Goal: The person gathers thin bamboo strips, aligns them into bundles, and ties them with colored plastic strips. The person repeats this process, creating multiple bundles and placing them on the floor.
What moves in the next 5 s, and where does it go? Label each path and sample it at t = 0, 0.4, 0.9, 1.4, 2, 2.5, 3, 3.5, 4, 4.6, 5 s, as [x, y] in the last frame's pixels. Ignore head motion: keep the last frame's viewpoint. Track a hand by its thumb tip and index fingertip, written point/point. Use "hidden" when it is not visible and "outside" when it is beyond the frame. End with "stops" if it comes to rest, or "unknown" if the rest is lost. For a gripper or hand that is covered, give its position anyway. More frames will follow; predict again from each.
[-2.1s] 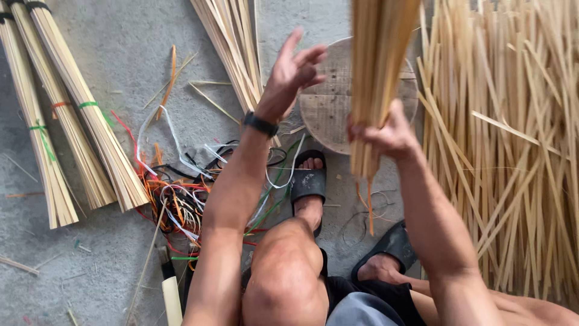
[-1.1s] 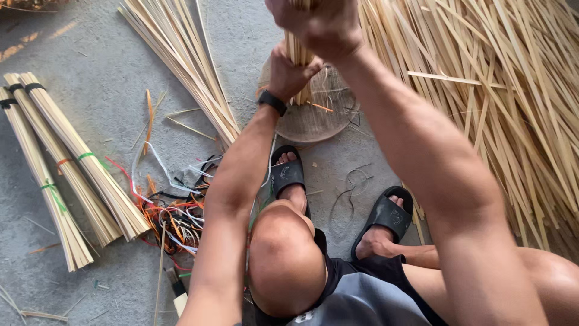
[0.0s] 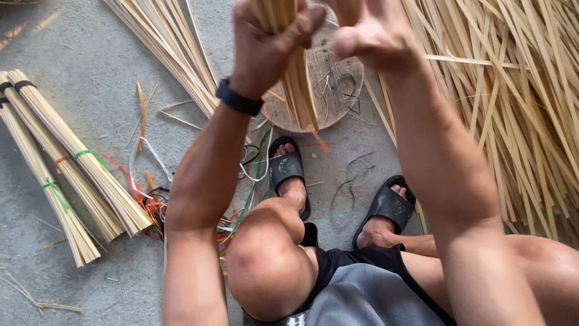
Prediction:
bundle of thin bamboo strips: [279, 18] [194, 36] [119, 60] [159, 55] [329, 72] [342, 98] [288, 85] [290, 83] [293, 99] stops
orange plastic tie strip: [316, 137] [297, 155] [265, 186] [311, 71] [270, 108] [296, 128] [270, 110] [277, 105] [279, 116] [293, 130] [293, 137]
left hand: [310, 18]/[307, 15] [248, 50]/[236, 39] [200, 100]/[185, 86] [208, 107]/[201, 94] [282, 129]/[279, 112] [282, 131]/[288, 108] [291, 130]/[286, 117] [295, 130]/[275, 119] [300, 138]/[294, 139] [290, 131]/[290, 124] [290, 136]/[291, 131]

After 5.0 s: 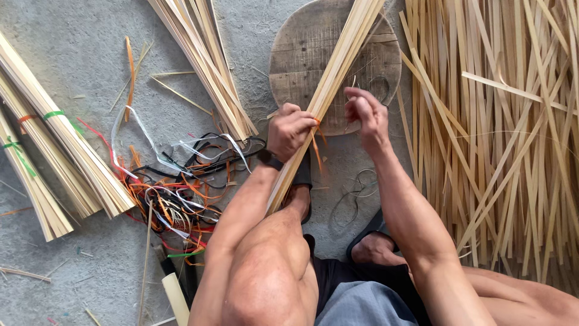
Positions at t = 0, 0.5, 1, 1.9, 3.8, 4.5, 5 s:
bundle of thin bamboo strips: [327, 89] [328, 89] [328, 87] [327, 89] [350, 11] outside [375, 13]
orange plastic tie strip: [316, 129] [307, 132] [311, 115] [313, 124] [327, 32] [341, 43] [345, 37]
left hand: [312, 126]/[316, 122] [312, 120]/[311, 115] [309, 112]/[303, 110] [312, 119]/[312, 117] [352, 64]/[346, 58] [353, 76]/[348, 67] [355, 74]/[350, 63]
right hand: [343, 112]/[337, 110] [321, 114]/[322, 115] [334, 120]/[343, 135] [322, 121]/[320, 117] unknown

